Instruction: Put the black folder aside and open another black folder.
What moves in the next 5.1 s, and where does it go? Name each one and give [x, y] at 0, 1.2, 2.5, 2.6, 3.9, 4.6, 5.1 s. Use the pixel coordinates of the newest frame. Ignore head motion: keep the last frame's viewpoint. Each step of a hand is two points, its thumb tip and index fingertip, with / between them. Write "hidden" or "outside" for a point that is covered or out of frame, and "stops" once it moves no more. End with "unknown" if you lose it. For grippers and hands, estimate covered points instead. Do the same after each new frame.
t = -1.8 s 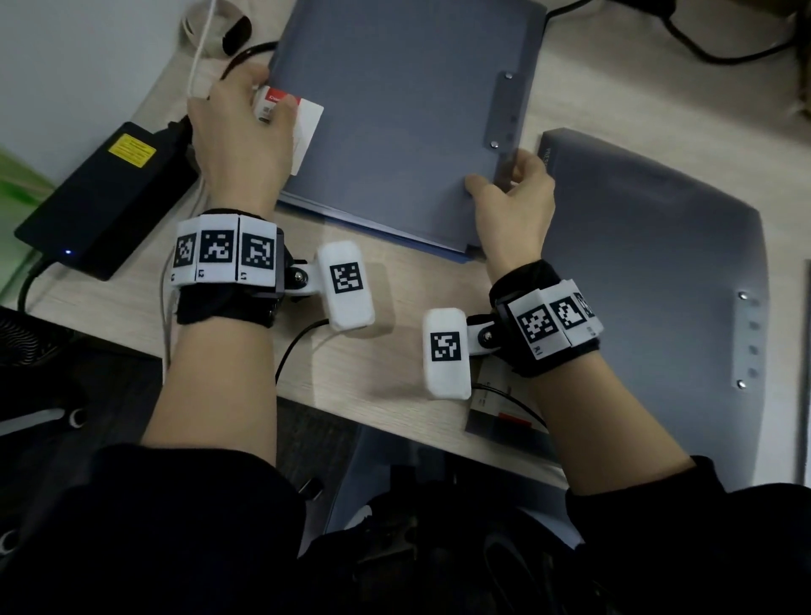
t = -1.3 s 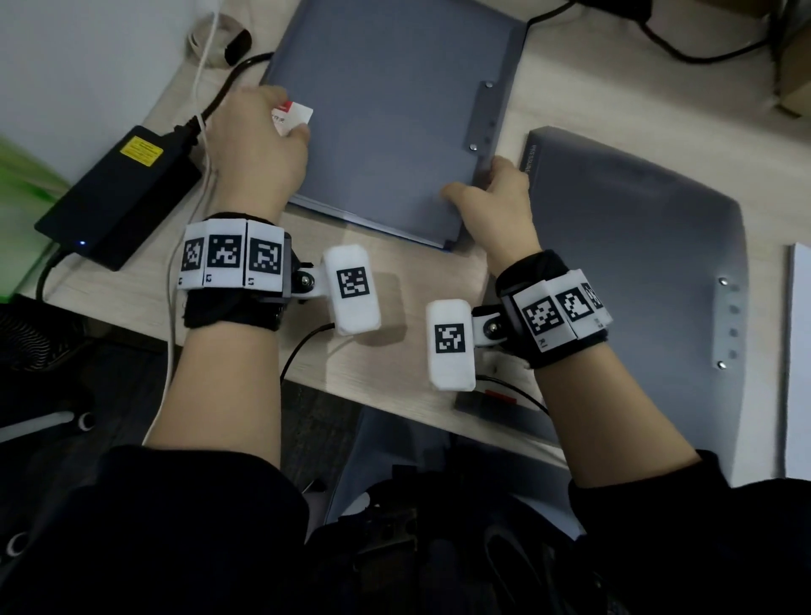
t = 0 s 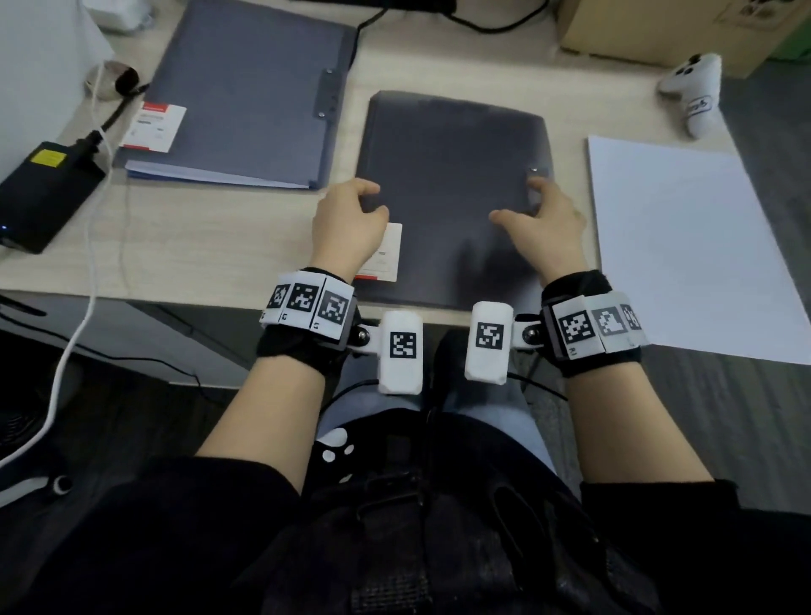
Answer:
translucent black clip folder: [450, 200] [508, 210] [365, 219] [366, 215] [398, 216] [396, 206] [396, 206]
left hand: [379, 203]/[376, 181] [418, 180]/[412, 189] [98, 135]/[151, 132] [112, 167]/[147, 165] [185, 200]/[193, 194] [163, 134]/[166, 141] [209, 119]/[218, 132]
right hand: [492, 209]/[521, 181] [611, 112]/[621, 100] [238, 188]/[243, 161] [241, 199]/[248, 178] [284, 217]/[346, 157] stops

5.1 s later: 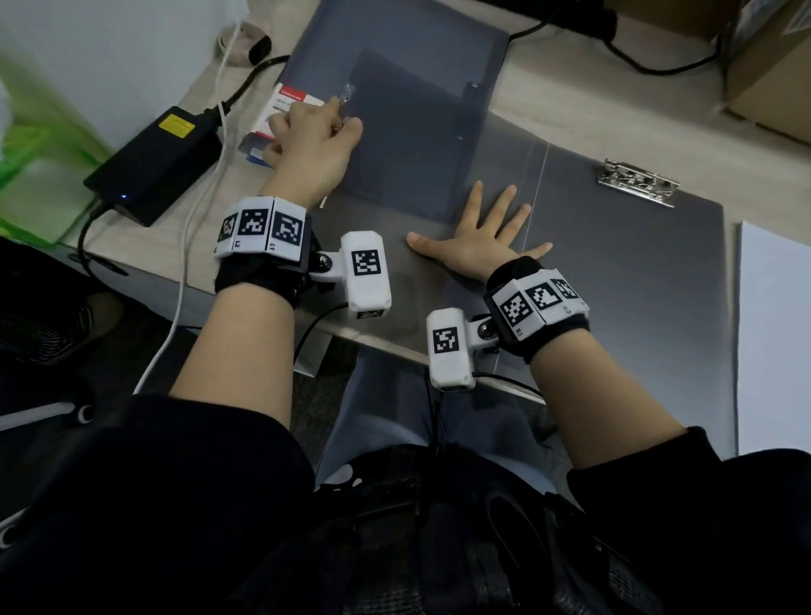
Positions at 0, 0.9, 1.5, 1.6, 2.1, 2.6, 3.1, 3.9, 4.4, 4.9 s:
stack of white paper: [774, 342] [774, 342] [774, 342] [774, 342] [774, 342] [774, 342] [774, 342] [774, 342] [774, 342] [739, 316]
left hand: [354, 123]/[354, 136] [570, 157]/[574, 145] [611, 158]/[609, 170] [613, 160]/[608, 162] [603, 167]/[604, 160] [675, 140]/[671, 142] [676, 182]/[685, 187] [667, 192]/[684, 186] [742, 327]/[762, 326] [805, 408]/outside
right hand: [401, 241]/[475, 187] [625, 178]/[635, 173] [603, 228]/[700, 206] [602, 227]/[697, 208] [601, 228]/[695, 205] [602, 228]/[693, 205] [603, 224]/[689, 200] [655, 238]/[665, 229] [797, 363]/[792, 344] outside

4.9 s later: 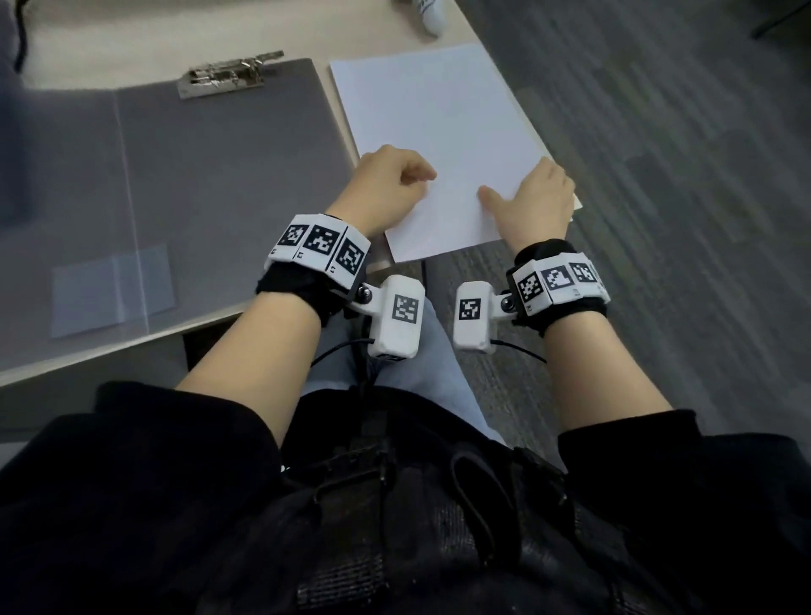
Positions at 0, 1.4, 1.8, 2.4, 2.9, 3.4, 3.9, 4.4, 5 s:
stack of white paper: [444, 142] [421, 136] [421, 135] [422, 135] [421, 94] [292, 19] [197, 52] [200, 59] [250, 163]
left hand: [419, 183]/[434, 176] [421, 153]/[418, 171] [422, 152]/[429, 161] [424, 156]/[431, 162] [384, 91]/[388, 87] [148, 26]/[155, 11] [52, 61]/[63, 68] [26, 48]/[50, 51] [117, 176]/[124, 105]
right hand: [486, 186]/[539, 168] [417, 163]/[449, 138] [426, 159]/[453, 130] [452, 154]/[486, 109] [508, 125]/[507, 65] [383, 53]/outside [274, 73]/[280, 73] [270, 19]/[262, 9] [331, 127]/[333, 92]

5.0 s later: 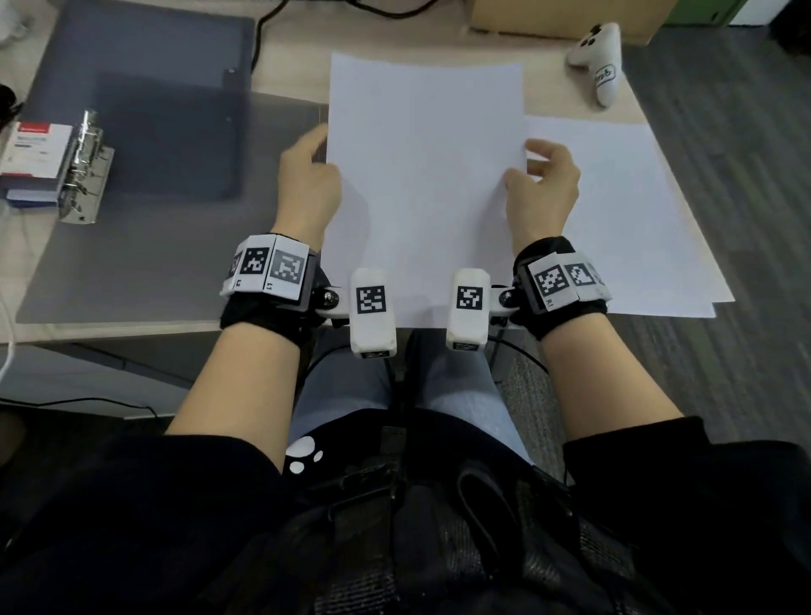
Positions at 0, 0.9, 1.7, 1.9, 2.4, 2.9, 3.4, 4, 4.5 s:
stack of white paper: [426, 190] [415, 204] [410, 204] [410, 204] stops
left hand: [327, 181]/[352, 125] [322, 193]/[339, 191] [319, 187]/[342, 185] [325, 183]/[342, 173] [341, 176]/[378, 146] [349, 154]/[394, 142] [354, 143]/[399, 145] [406, 57]/[402, 66] [382, 93]/[368, 88]
right hand: [515, 176]/[523, 147] [498, 185]/[496, 164] [471, 180]/[493, 163] [472, 182]/[494, 171] [469, 168]/[460, 165] [420, 134]/[449, 118] [402, 141]/[422, 90] [394, 134]/[417, 95] [390, 131]/[415, 94]

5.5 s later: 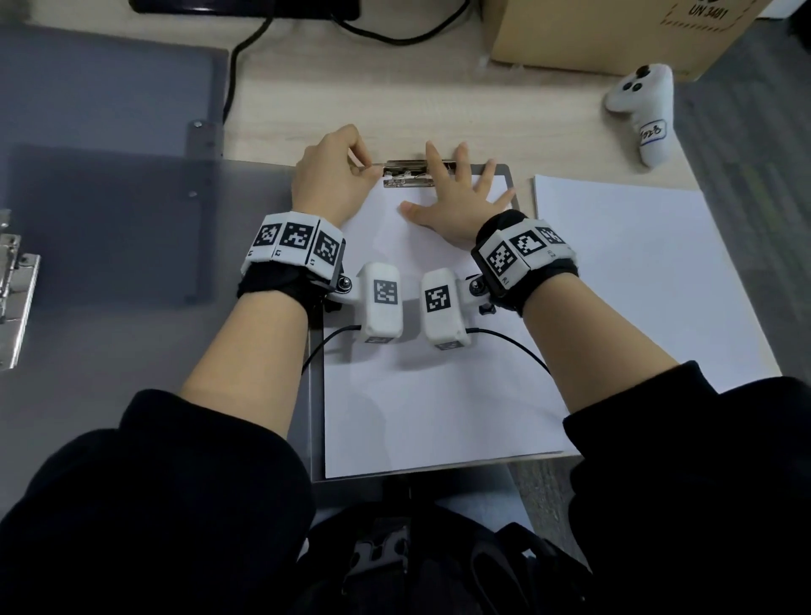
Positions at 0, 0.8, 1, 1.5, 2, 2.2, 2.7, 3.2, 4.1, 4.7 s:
translucent black clip folder: [314, 311] [314, 311] [314, 311] [314, 311] [314, 311] [314, 311] [314, 311] [314, 311] [314, 311] [380, 311]
stack of white paper: [644, 285] [644, 285] [644, 285] [626, 294] [639, 296] [662, 252] [697, 177] [626, 207] [321, 226] [287, 244]
left hand: [381, 164]/[370, 165] [494, 306]/[496, 281] [538, 338]/[540, 316] [563, 351]/[563, 333] [561, 344]/[578, 318] [565, 328]/[572, 296] [584, 204]/[604, 197] [507, 249]/[540, 225] [114, 317]/[132, 275] [41, 375]/[35, 324]
right hand: [397, 207]/[429, 148] [536, 296]/[530, 267] [607, 330]/[599, 301] [674, 379]/[754, 360] [764, 372]/[782, 366] outside outside [713, 330]/[747, 339] [383, 296]/[381, 280] [328, 306]/[327, 305]

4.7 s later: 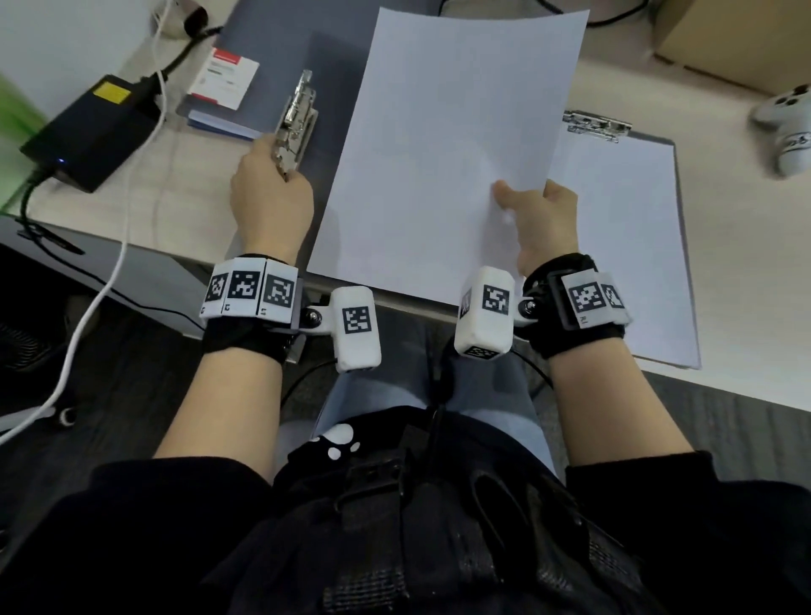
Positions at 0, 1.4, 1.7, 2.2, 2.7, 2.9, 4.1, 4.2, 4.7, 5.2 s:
translucent black clip folder: [513, 222] [546, 221] [547, 220] [550, 219] [544, 213] stops
stack of white paper: [446, 155] [431, 181] stops
left hand: [279, 176]/[279, 143] [340, 198]/[335, 168] [341, 198]/[335, 170] [344, 201]/[337, 169] [352, 205]/[328, 149] [360, 162]/[333, 115] [349, 137]/[348, 166] [347, 143]/[346, 172] [342, 178]/[351, 181] [339, 185]/[351, 184]
right hand: [492, 190]/[498, 184] [477, 207]/[524, 164] [475, 208]/[521, 161] [476, 210]/[530, 156] [489, 206]/[505, 181] [488, 207]/[505, 177] [482, 208]/[502, 170] stops

